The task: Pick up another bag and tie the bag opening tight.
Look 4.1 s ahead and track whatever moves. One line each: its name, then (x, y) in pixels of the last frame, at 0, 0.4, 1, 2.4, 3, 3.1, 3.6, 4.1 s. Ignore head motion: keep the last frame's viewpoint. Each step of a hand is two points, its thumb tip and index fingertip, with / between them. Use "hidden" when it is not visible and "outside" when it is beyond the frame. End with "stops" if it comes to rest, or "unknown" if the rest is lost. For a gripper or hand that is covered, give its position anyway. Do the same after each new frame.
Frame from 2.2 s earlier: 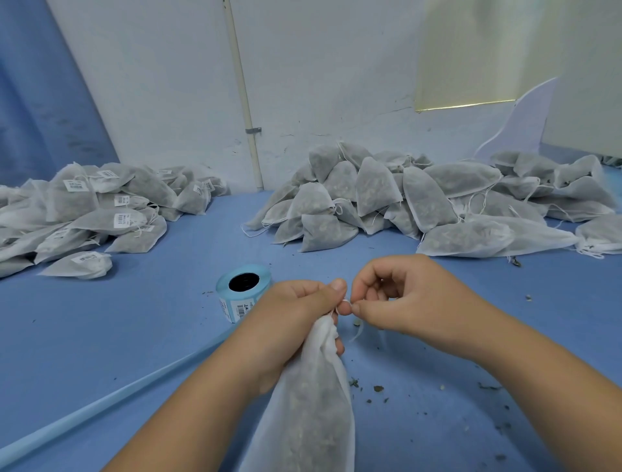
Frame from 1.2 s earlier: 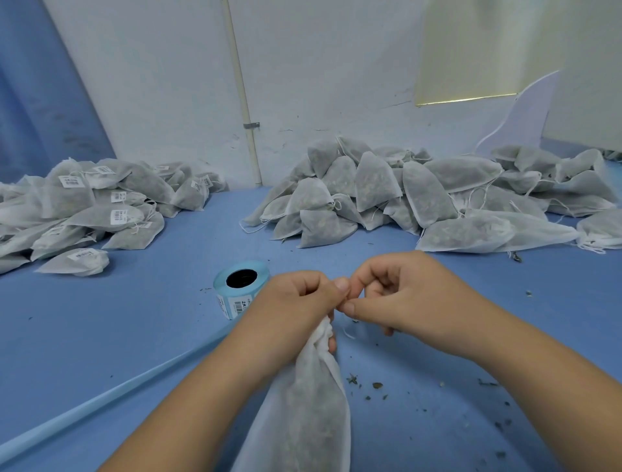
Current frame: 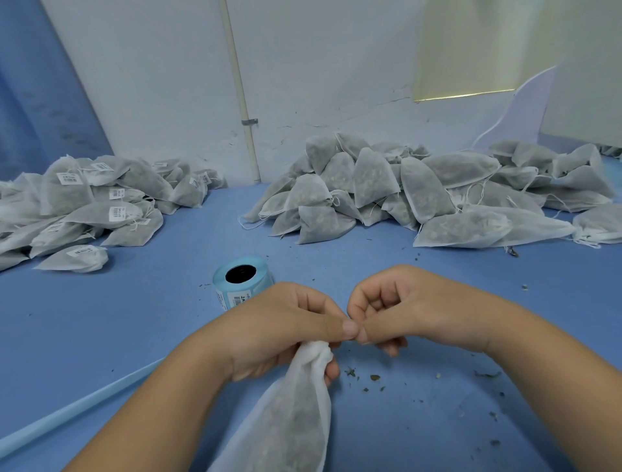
white mesh herb bag: (287, 418) (289, 415) (289, 409) (286, 391) (298, 391) stops
left hand: (360, 337)/(355, 341) (356, 329)/(356, 336) (351, 312)/(351, 334) (338, 285)/(330, 306) (339, 278)/(329, 303) (337, 277)/(331, 301) (338, 278)/(340, 297) (343, 277)/(338, 302)
right hand: (354, 341)/(357, 339) (353, 325)/(352, 322) (347, 313)/(339, 317) (341, 293)/(344, 301) (338, 288)/(335, 294) (336, 285)/(335, 293) (340, 285)/(348, 292) (345, 290)/(346, 298)

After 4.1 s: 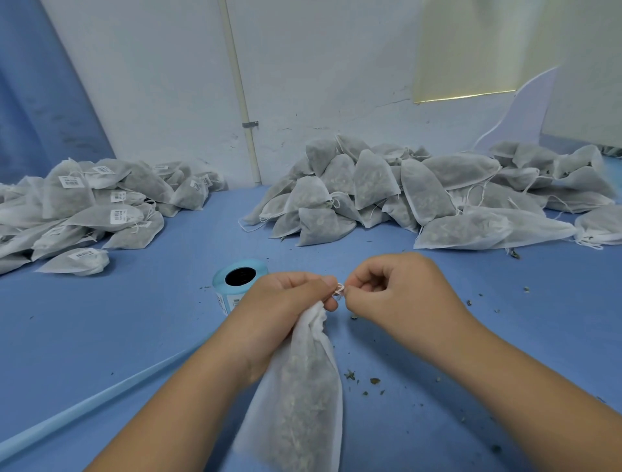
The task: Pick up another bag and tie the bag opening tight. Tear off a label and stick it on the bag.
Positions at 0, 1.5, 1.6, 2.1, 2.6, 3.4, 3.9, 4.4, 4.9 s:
white mesh herb bag: (299, 397) (328, 386) (329, 386) (331, 320) (308, 316) (207, 388) (123, 380) (145, 323) (152, 317)
blue roll of barcode labels: (240, 286) (240, 286) (240, 286) (240, 286) (240, 286) (232, 292) (226, 285) (216, 285) (204, 287)
white barcode label: hidden hidden hidden hidden hidden hidden (250, 294) (230, 307) (232, 315)
left hand: (342, 280)/(337, 305) (345, 342)/(353, 344) (353, 351)/(355, 355) (328, 278)/(330, 290) (319, 291)/(319, 275) (216, 348)/(197, 351) (136, 334)/(116, 340) (147, 287)/(136, 295) (176, 314)/(165, 312)
right hand: (344, 293)/(346, 301) (408, 234)/(430, 237) (407, 231)/(427, 236) (343, 307)/(348, 309) (334, 292)/(322, 296) (275, 292)/(235, 267) (267, 286)/(233, 277) (244, 297)/(237, 287) (231, 323)/(246, 324)

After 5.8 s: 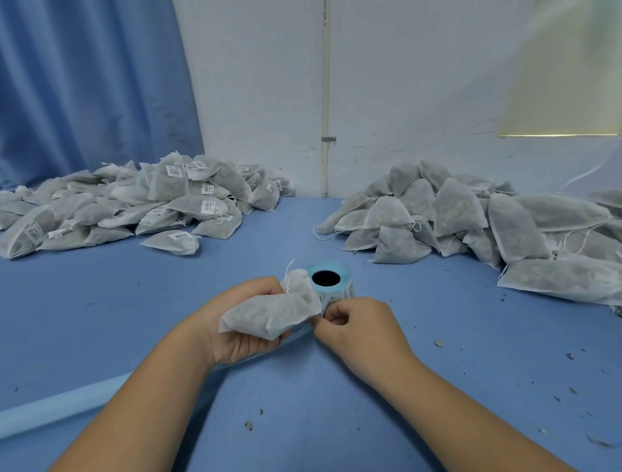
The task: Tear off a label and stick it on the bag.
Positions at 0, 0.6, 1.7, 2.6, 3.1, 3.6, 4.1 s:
white mesh herb bag: (273, 311) (268, 321) (338, 331) (345, 335) (366, 352) (348, 334) (276, 275)
white barcode label: (317, 322) (335, 330) (373, 314) (354, 308) (376, 319) (354, 297) (263, 251)
left hand: (279, 314)/(276, 307) (277, 319)/(274, 321) (344, 303)/(344, 300) (356, 291)/(354, 306) (377, 324)/(370, 309) (332, 288)/(342, 292) (211, 260)/(232, 255)
right hand: (311, 313)/(331, 336) (340, 332)/(346, 337) (375, 322)/(372, 273) (359, 336)/(344, 275) (362, 319)/(364, 308) (341, 299)/(337, 314) (237, 250)/(252, 260)

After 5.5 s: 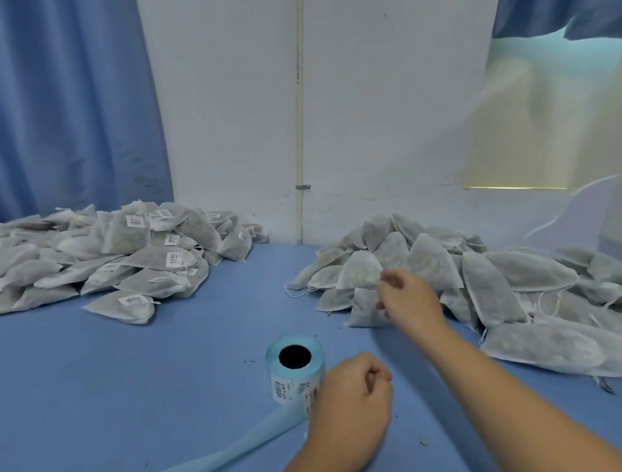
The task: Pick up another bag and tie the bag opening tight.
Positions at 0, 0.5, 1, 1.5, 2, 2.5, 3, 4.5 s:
white mesh herb bag: (360, 271) (358, 272) (381, 266) (430, 398) (427, 442) (421, 435) (426, 464) (439, 470)
left hand: (380, 374)/(391, 386) (383, 373)/(389, 371) (377, 365)/(383, 358) (447, 391)/(438, 374) (434, 387)/(433, 387) (431, 420)/(458, 374) (449, 382)/(470, 410) (485, 432)/(504, 446)
right hand: (380, 283)/(378, 273) (354, 282)/(375, 273) (377, 291)/(397, 287) (403, 446)/(391, 414) (446, 378)/(435, 345) (457, 376)/(463, 408) (464, 390)/(473, 425) (491, 376)/(510, 404)

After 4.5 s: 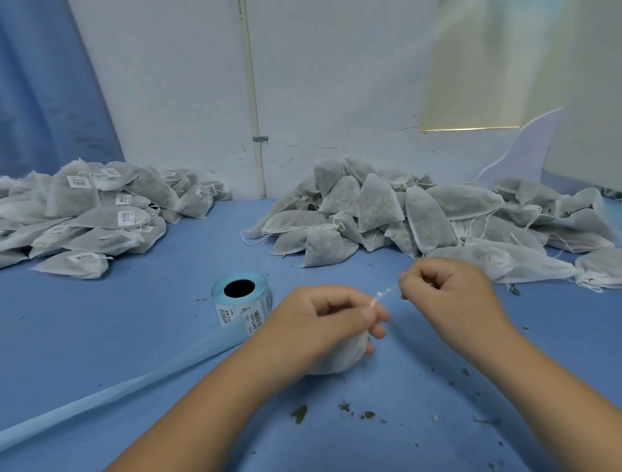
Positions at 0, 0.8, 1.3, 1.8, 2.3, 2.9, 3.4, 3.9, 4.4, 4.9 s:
white mesh herb bag: (342, 350) (330, 368) (319, 365) (319, 368) (319, 367) (324, 370) (323, 366) (324, 366) (324, 370) (320, 368)
left hand: (376, 314)/(390, 323) (373, 317)/(383, 339) (345, 298)/(341, 311) (354, 310)/(353, 325) (356, 302)/(351, 317) (353, 296)/(352, 310) (361, 294)/(358, 311) (357, 291)/(354, 314) (369, 298)/(369, 311) (356, 293)/(352, 309)
right hand: (402, 280)/(414, 300) (363, 292)/(378, 317) (352, 307)/(356, 318) (361, 319)/(361, 324) (358, 305)/(358, 305) (359, 306)/(361, 317) (358, 299)/(361, 314) (359, 306)/(355, 315) (377, 301)/(379, 319) (395, 290)/(392, 297)

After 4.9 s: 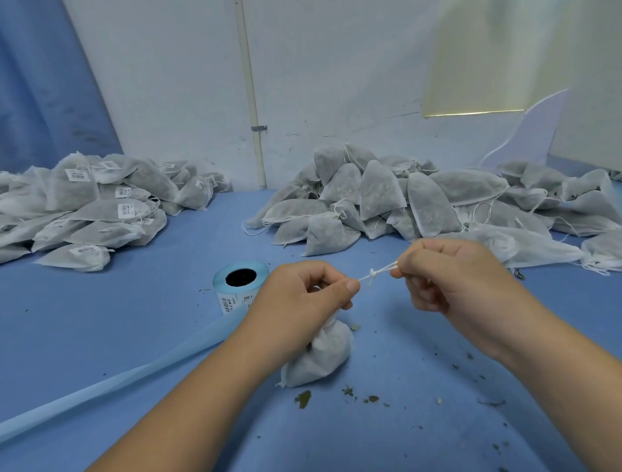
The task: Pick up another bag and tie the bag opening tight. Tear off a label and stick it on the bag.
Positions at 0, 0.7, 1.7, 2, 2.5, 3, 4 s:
white mesh herb bag: (323, 353) (377, 344) (356, 317) (346, 315) (357, 322) (354, 324) (185, 317)
left hand: (358, 279)/(354, 294) (396, 345)/(391, 343) (362, 277)/(353, 298) (336, 276)/(342, 285) (361, 272)/(370, 290) (356, 283)/(364, 289) (191, 278)/(209, 288)
right hand: (398, 273)/(395, 281) (445, 248)/(451, 259) (381, 274)/(384, 280) (374, 280)/(376, 286) (367, 291)/(371, 300) (366, 296)/(348, 297) (285, 308)/(285, 300)

